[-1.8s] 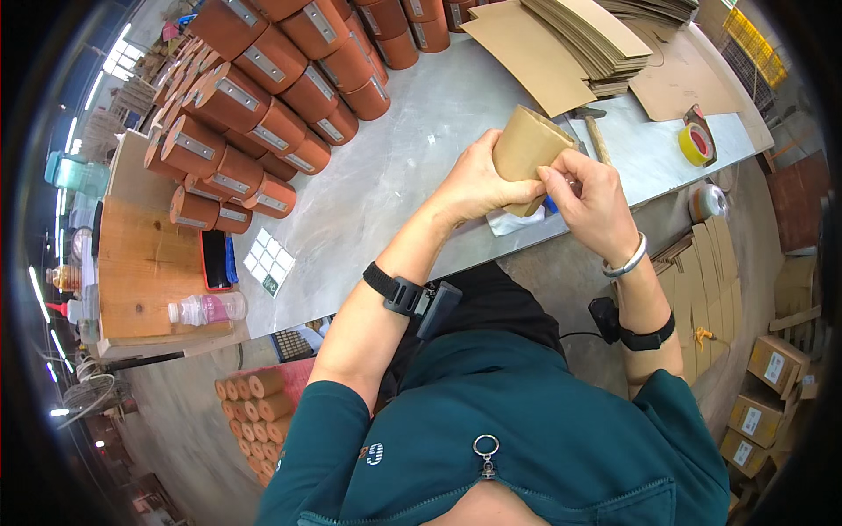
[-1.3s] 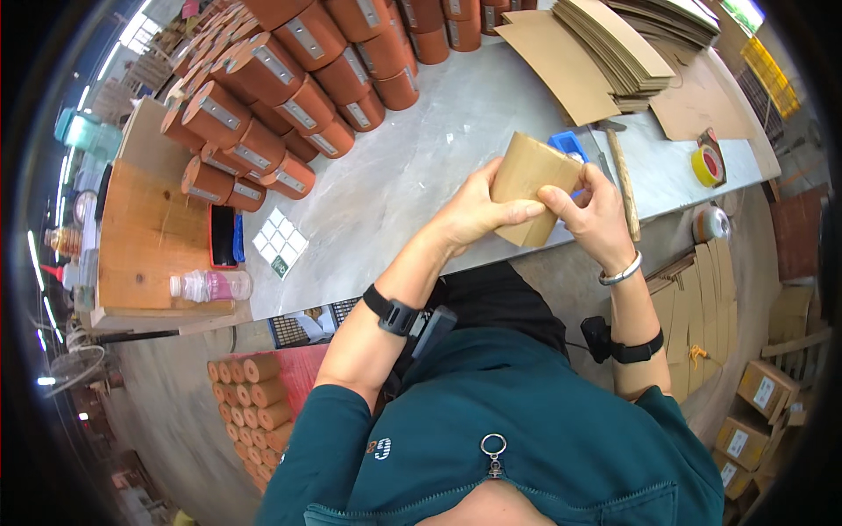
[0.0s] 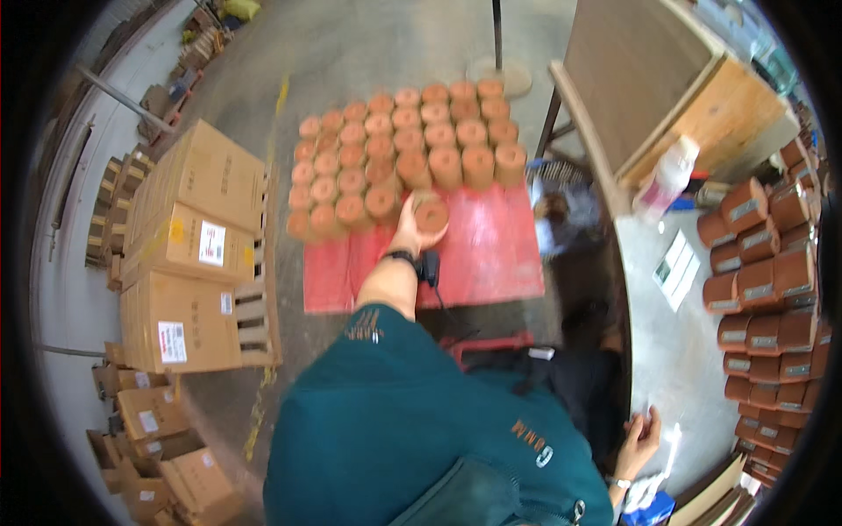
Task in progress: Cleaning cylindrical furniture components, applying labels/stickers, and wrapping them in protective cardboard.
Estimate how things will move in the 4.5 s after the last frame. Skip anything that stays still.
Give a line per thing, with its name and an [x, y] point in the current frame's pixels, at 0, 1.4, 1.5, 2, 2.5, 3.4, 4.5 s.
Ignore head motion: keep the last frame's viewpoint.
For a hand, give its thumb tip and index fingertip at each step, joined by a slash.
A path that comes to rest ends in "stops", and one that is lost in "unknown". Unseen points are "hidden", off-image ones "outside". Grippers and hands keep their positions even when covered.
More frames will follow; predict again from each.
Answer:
cardboard-wrapped cylinder: [429, 213] [412, 209] stops
brown cylinder with metal strips: [794, 342] [794, 342] [788, 266] [694, 390] [656, 408] [656, 413] [660, 417]
white cloth: [642, 496] [632, 492] [631, 489] [636, 487] [673, 425] [641, 454] [645, 456]
left hand: [411, 193]/[429, 199] [774, 288]/[772, 211] [781, 276]/[775, 203] [668, 408]/[713, 364] [628, 422]/[669, 394] [632, 430]/[676, 397] [635, 423]/[674, 402]
right hand: [639, 417]/[650, 406] [596, 487]/[628, 481] [598, 486]/[627, 478] [619, 488]/[632, 483] [645, 419]/[663, 407] [612, 445]/[667, 429] [614, 447]/[670, 430]

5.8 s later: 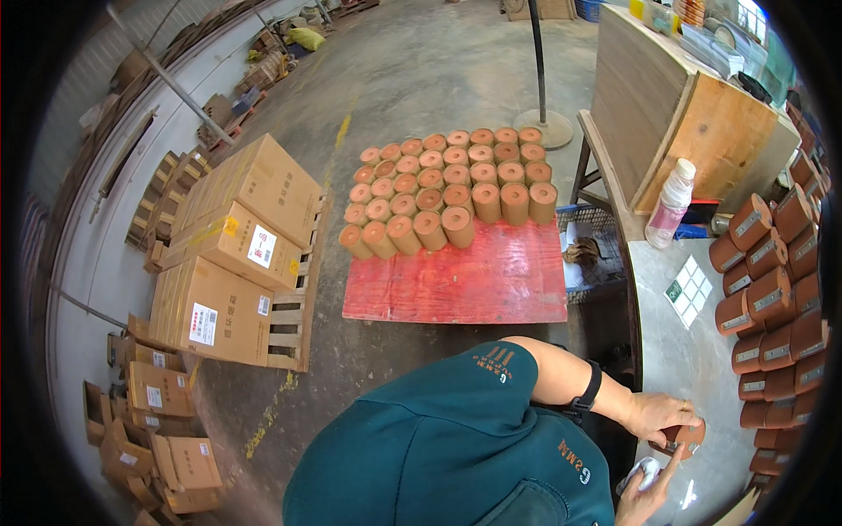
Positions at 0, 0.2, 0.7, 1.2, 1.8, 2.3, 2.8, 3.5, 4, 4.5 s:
brown cylinder with metal strips: [682, 433] [681, 434] [690, 383] [691, 403] [702, 393] [689, 409] [680, 420] [678, 425] [675, 453] [673, 442]
white cloth: [642, 475] [648, 471] [698, 459] [665, 423] [643, 462] [657, 507] [662, 512] stops
left hand: [659, 449]/[695, 424] [657, 449]/[695, 423] [704, 357]/[702, 377] [707, 358]/[704, 405] [717, 350]/[711, 406] [713, 360]/[705, 428] [700, 400]/[690, 421] [689, 412]/[692, 408] [690, 415]/[685, 416] [697, 406]/[691, 433]
right hand: [651, 461]/[668, 449] [650, 462]/[690, 445] [695, 462]/[714, 454] [651, 433]/[670, 420] [640, 473]/[658, 462] [643, 506]/[674, 513] [669, 456]/[685, 445] [658, 434]/[683, 437] [663, 454]/[686, 454] [670, 470]/[683, 458]

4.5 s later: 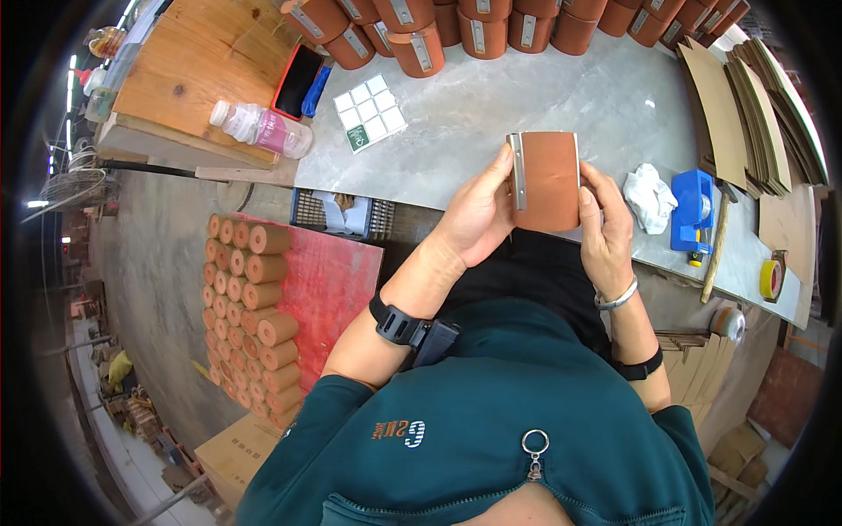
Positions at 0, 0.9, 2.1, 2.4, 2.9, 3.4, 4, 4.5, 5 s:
brown cylinder with metal strips: [545, 180] [553, 164] [578, 159] stops
white sticker backing sheet: [370, 113] [370, 113] [475, 213] [462, 251] [490, 235] [488, 255] [480, 261] [352, 222] [343, 208]
green label sticker: [358, 137] [358, 137] [461, 217] [448, 236] [484, 207] [478, 212] [477, 217] [554, 213] [553, 221]
left hand: [500, 142]/[546, 147] [490, 136]/[484, 122] [496, 225]/[491, 198] [488, 246]/[482, 217] [465, 229]/[466, 213] [479, 240]/[484, 226] [477, 240]/[484, 229] [337, 242]/[339, 238] [323, 225]/[328, 225]
right hand: [585, 192]/[580, 164] [551, 199]/[572, 154] [529, 223]/[525, 183] [536, 220]/[544, 172] [523, 226]/[535, 229] [500, 231]/[502, 217] [504, 232]/[497, 224] [575, 217]/[571, 217] [572, 222]/[570, 226]

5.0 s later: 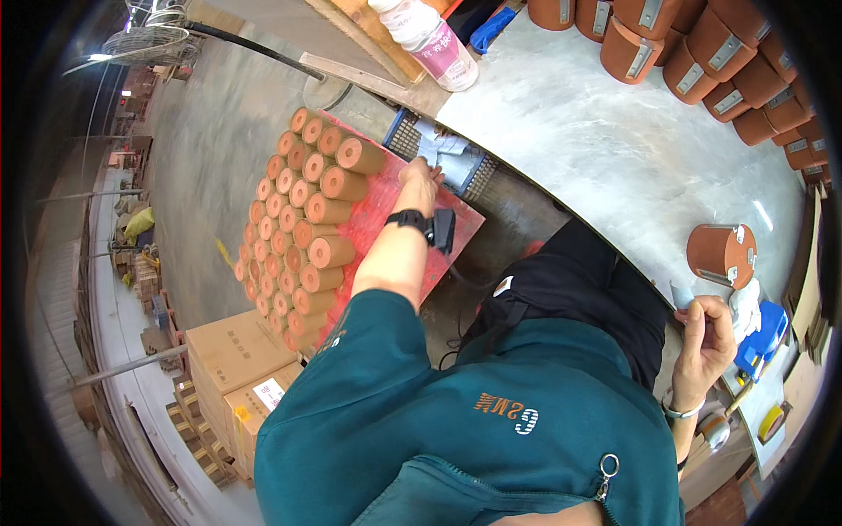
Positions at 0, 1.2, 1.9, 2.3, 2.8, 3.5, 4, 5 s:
brown cylinder with metal strips: [721, 255] [721, 255] [707, 259] [701, 264] [698, 268] [699, 292] [688, 315] [624, 247]
green label sticker: [682, 295] [688, 294] [728, 299] [713, 284] [708, 283] [701, 298] [694, 323] [611, 238]
cardboard wrapping strip: [811, 262] [811, 262] [811, 262] [811, 262] [811, 262] [811, 262] [811, 262] [782, 215]
left hand: [417, 164]/[420, 166] [674, 297]/[675, 293] [725, 245]/[718, 236] [715, 237]/[715, 244] [711, 238]/[714, 248] [712, 258]/[713, 245] [697, 328]/[705, 285] [608, 229]/[642, 220]
right hand: [695, 304]/[690, 306] [695, 298]/[694, 303] [739, 301]/[731, 308] [726, 285]/[716, 290] [721, 282]/[714, 294] [711, 290]/[739, 253] [715, 294]/[713, 294] [743, 316]/[781, 298]

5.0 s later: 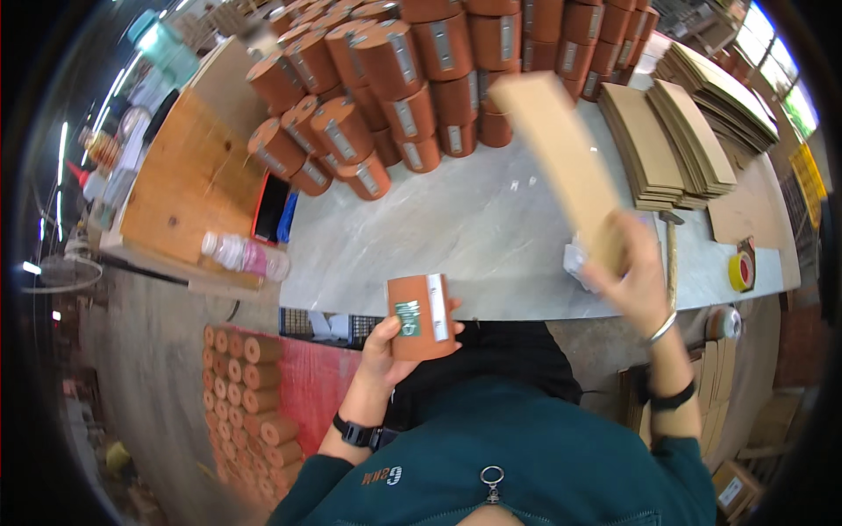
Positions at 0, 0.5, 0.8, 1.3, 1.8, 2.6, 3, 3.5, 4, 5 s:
brown cylinder with metal strips: [421, 317] [420, 304] [400, 272] [453, 257] [456, 258] [445, 265] [445, 259] [445, 260] [446, 263] [458, 272]
green label sticker: [408, 318] [415, 302] [425, 275] hidden hidden hidden hidden hidden hidden hidden
cardboard wrapping strip: [563, 164] [451, 281] [449, 277] [457, 283] [455, 284] [431, 250] [423, 238] [421, 241] [426, 237] [460, 284]
left hand: [390, 316]/[435, 287] [400, 298]/[434, 284] [423, 279]/[397, 240] [460, 287]/[443, 230] [463, 285]/[445, 231] [458, 274]/[452, 238] [452, 281]/[436, 231] [447, 283]/[428, 239] [446, 282]/[440, 240] [462, 288]/[458, 255]
right hand: [584, 270]/[614, 218] [498, 343]/[475, 306] [503, 327]/[476, 301] [498, 329]/[475, 302] [501, 329]/[475, 302] [476, 283]/[472, 277] [476, 287]/[473, 280] [483, 283]/[481, 272] [483, 279]/[482, 269] [481, 271]/[488, 263]

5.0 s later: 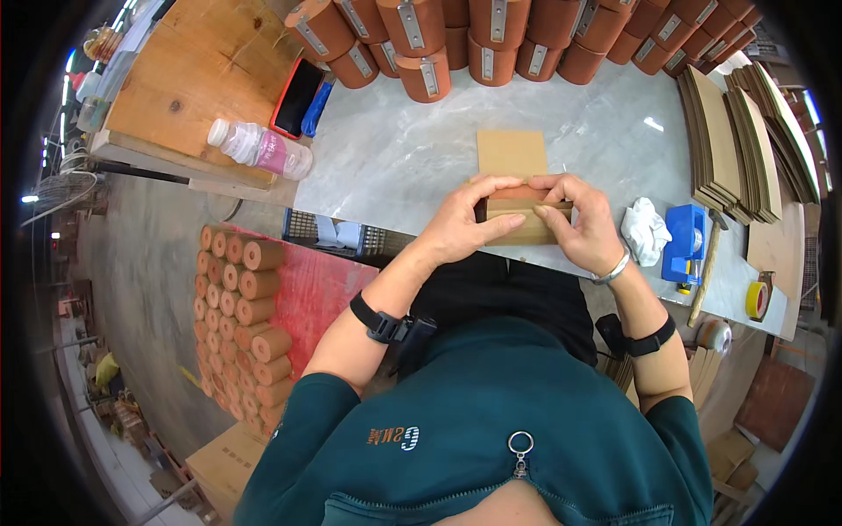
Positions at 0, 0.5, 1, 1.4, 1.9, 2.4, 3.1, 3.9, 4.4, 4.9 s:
brown cylinder with metal strips: [521, 204] [531, 211] [529, 211] [521, 205] [531, 195] [544, 213] [535, 196] [526, 189] [533, 163] [537, 190]
cardboard wrapping strip: [520, 217] [528, 214] [528, 208] [521, 193] [536, 192] [544, 208] [535, 196] [526, 189] [533, 163] [537, 190]
left hand: [518, 221]/[518, 184] [527, 205]/[528, 191] [525, 186]/[532, 189] [522, 168]/[526, 181] [527, 144]/[524, 165] [533, 170]/[527, 171] [529, 203]/[523, 137] [507, 218]/[527, 141] [501, 214]/[481, 185] [543, 209]/[536, 187]
right hand: [543, 209]/[554, 203] [548, 199]/[556, 197] [561, 189]/[559, 182] [515, 243]/[519, 186] [537, 231]/[530, 168] [541, 235]/[536, 177] [528, 225]/[522, 171] [531, 217]/[530, 158] [528, 188]/[531, 147] [533, 193]/[528, 169]

